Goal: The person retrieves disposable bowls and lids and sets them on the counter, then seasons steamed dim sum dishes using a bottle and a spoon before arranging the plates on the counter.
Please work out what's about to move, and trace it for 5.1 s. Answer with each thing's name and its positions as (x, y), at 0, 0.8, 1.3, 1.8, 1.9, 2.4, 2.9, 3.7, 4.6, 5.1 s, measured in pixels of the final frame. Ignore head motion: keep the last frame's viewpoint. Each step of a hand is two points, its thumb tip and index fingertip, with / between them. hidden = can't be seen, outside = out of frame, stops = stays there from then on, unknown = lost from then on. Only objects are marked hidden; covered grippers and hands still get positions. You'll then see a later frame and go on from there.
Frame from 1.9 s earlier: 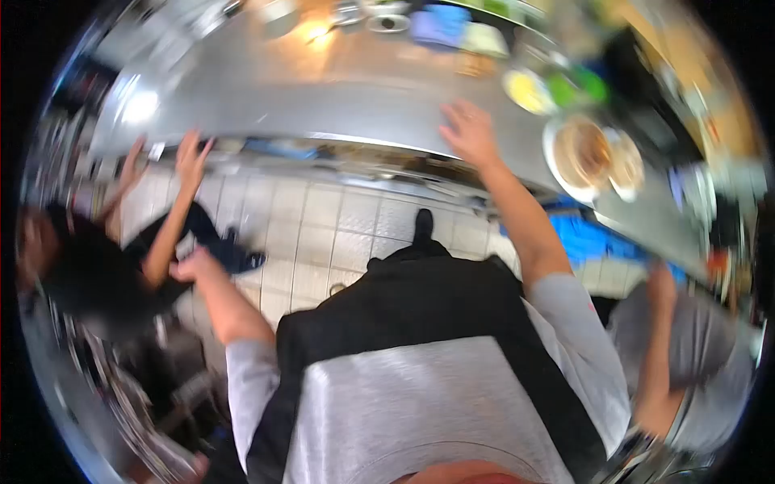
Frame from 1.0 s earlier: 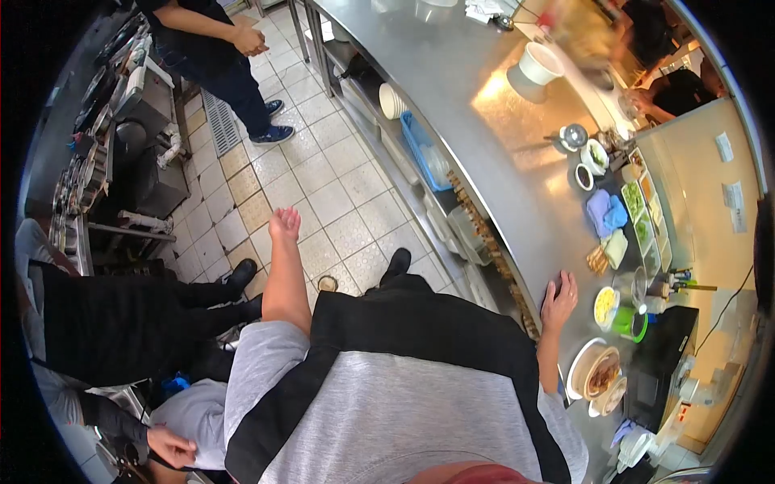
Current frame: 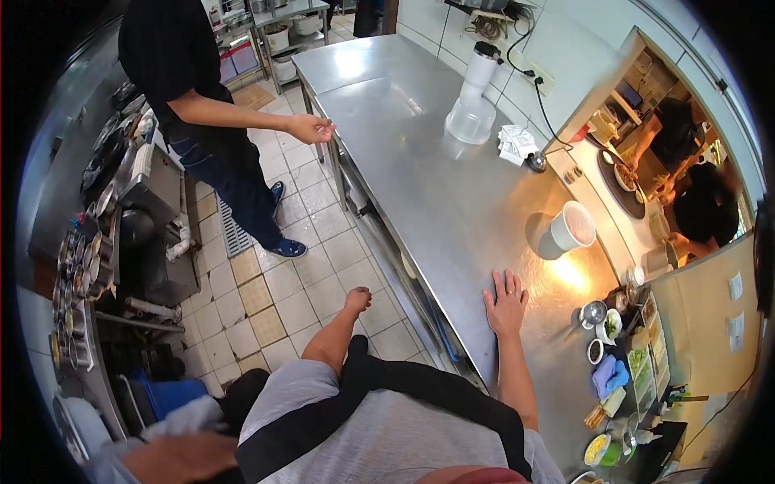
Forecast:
large white paper bowl: hidden hidden hidden hidden hidden (419, 215) (419, 215) (424, 215) (365, 255) (347, 336)
left hand: (369, 294)/(370, 293) (357, 296)/(358, 292) (351, 302)/(352, 299) (338, 328)/(337, 325) (333, 331)/(332, 328) (341, 314)/(343, 311) (342, 289)/(344, 285) (317, 315)/(318, 313) (334, 268)/(332, 256) (329, 327)/(334, 320)
right hand: (486, 295)/(498, 275) (490, 292)/(500, 274) (492, 291)/(500, 274) (420, 288)/(418, 275) (365, 304)/(356, 293) (407, 254)/(412, 246) (415, 227)/(423, 217) (430, 212)/(437, 206) (375, 252)/(380, 248) (444, 340)/(451, 333)

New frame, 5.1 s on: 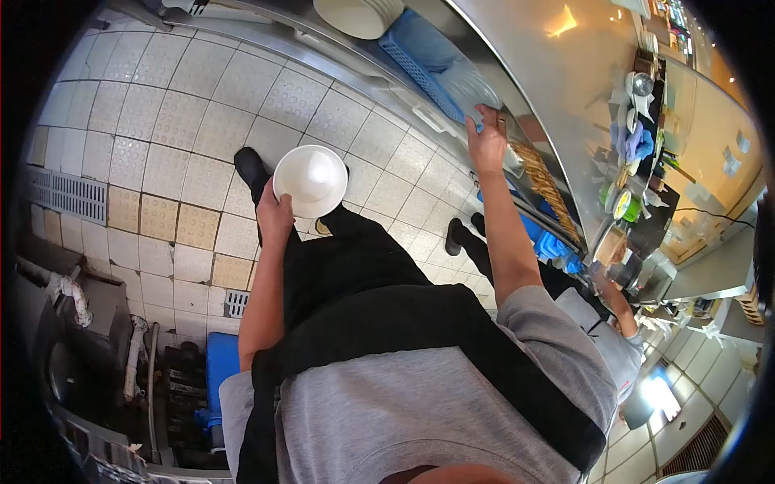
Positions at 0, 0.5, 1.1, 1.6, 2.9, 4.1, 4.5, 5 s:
large white paper bowl: (310, 180) (362, 192) (366, 194) (396, 213) hidden hidden hidden hidden
clear plastic lid: hidden hidden (455, 87) (463, 224) hidden hidden hidden hidden
lidded paper bowl of food: outside outside outside outside outside (636, 7) (641, 19) (671, 21)
paper order ticket: hidden hidden hidden hidden hidden hidden (703, 82) (620, 9)
left hand: (284, 197)/(278, 178) (341, 209)/(334, 190) (341, 210)/(334, 189) (371, 232)/(364, 200) unknown
right hand: (468, 120)/(479, 108) (475, 122)/(483, 116) (464, 110)/(472, 99) (490, 220)/(493, 189) (700, 78)/(704, 66) (741, 153)/(737, 149) unknown

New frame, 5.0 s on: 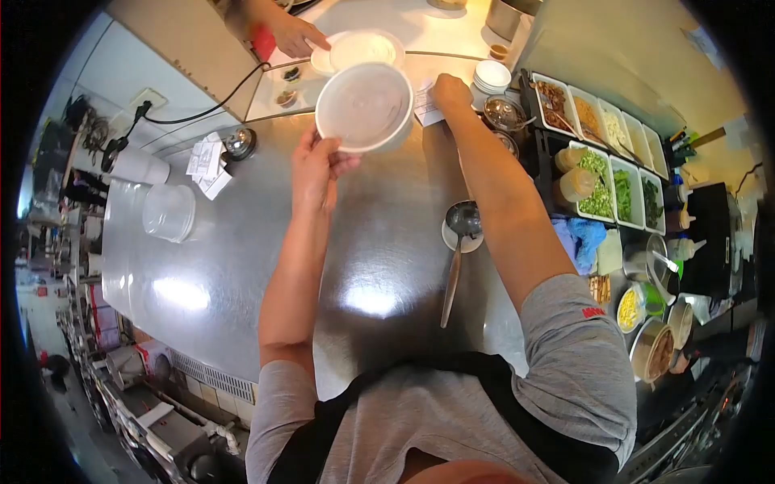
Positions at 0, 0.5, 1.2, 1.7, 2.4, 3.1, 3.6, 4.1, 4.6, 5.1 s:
lidded paper bowl of food: (364, 108) (413, 69) (415, 76) (415, 76) (415, 76) (415, 76) (415, 76) (415, 76) (415, 76) hidden
paper order ticket: (427, 103) (452, 92) (460, 110) (460, 110) (460, 110) (460, 110) hidden hidden hidden hidden
bamboo steamer of chicken feet on a plate: (654, 351) (654, 351) (654, 351) (654, 352) (593, 382) (386, 370) (384, 357) stops
bamboo steamer of dumplings on a plate: (681, 324) (681, 324) (681, 324) (679, 324) (636, 375) (507, 359) (502, 355) stops
left hand: (337, 137)/(334, 121) (385, 80)/(385, 81) (624, 380)/(627, 369) (634, 355)/(634, 343) (558, 387)/(560, 370) (351, 388)/(348, 372) (379, 418)/(353, 412) (588, 408)/(588, 399) (641, 364)/(639, 355) (644, 354)/(645, 346)
right hand: (436, 87)/(439, 87) (477, 87)/(472, 70) (669, 376)/(668, 371) (671, 341)/(671, 338) (633, 386)/(638, 377) (538, 363)/(543, 345) unknown

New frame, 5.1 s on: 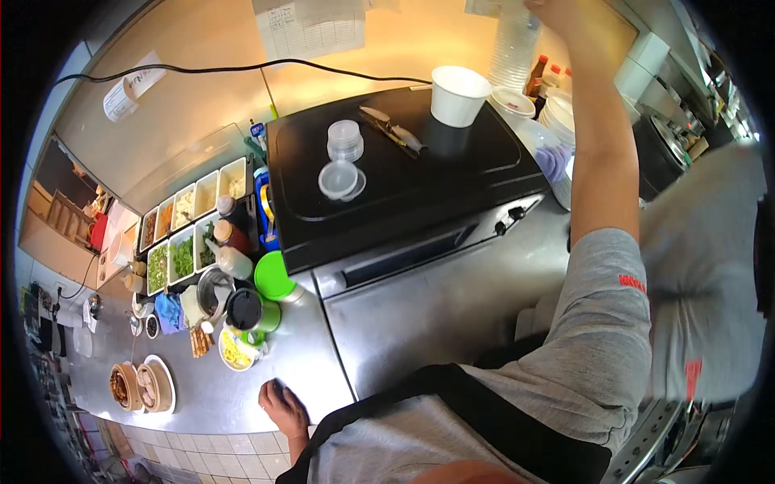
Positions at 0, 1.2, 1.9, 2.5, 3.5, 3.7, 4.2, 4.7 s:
tall stack of paper bowls in a plastic sleeve: (515, 48) (565, 56) (621, 276) (363, 474) (391, 430) (398, 296) (447, 420) (598, 369)
left hand: (284, 392)/(271, 382) (285, 390)/(271, 381) (326, 405)/(310, 391) (368, 390)/(238, 237) (412, 430)/(209, 241) (409, 364)/(337, 297) (347, 324)/(353, 316) (401, 342)/(426, 333)
right hand: (536, 5)/outside (629, 40)/(654, 48) unknown

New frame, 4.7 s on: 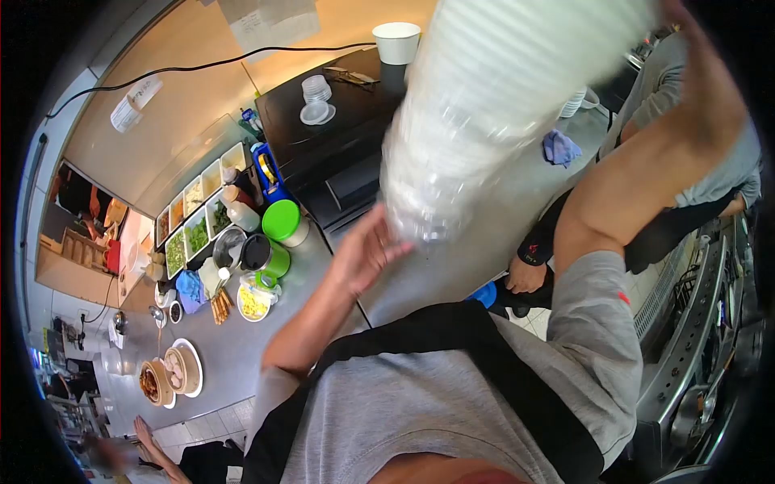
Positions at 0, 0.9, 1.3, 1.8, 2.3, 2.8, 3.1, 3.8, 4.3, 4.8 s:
tall stack of paper bowls in a plastic sleeve: (490, 103) outside (470, 4) outside outside outside outside outside (455, 4) outside
small white paper bowls, nested: hidden hidden hidden hidden hidden outside (390, 11) outside (385, 169) (379, 219)
left hand: (377, 203)/(401, 202) outside outside (419, 17)/(413, 8) (401, 36)/(399, 23) (385, 39)/(382, 29) (375, 87)/(371, 69) (373, 176)/(355, 133) (395, 200)/(389, 188) (388, 246)/(387, 236)

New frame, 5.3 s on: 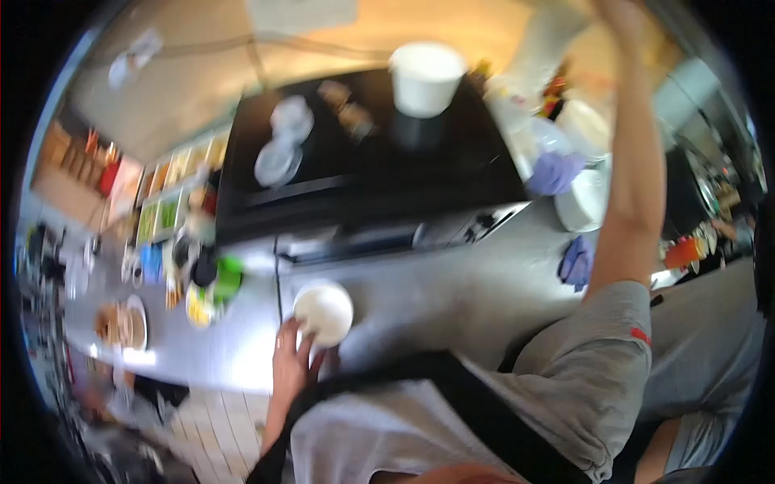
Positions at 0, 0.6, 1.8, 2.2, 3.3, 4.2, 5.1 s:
small white paper bowls, nested: (322, 313) (311, 322) (179, 446) (152, 462) (84, 295) (80, 301) (80, 301)
squeeze bottle of brown sauce: hidden hidden (121, 238) (121, 238) (120, 239) (90, 323) (111, 334)
left hand: (317, 353)/(312, 334) (321, 364)/(307, 337) (206, 451)/(203, 451) (176, 466)/(170, 465) (90, 305)/(87, 298) (109, 371)/(108, 368) (105, 339)/(111, 340)
right hand: outside (341, 341)/(333, 337) (234, 408)/(228, 404) (169, 403)/(166, 398) (121, 248)/(128, 232) (93, 321)/(89, 315) (116, 343)/(113, 329)

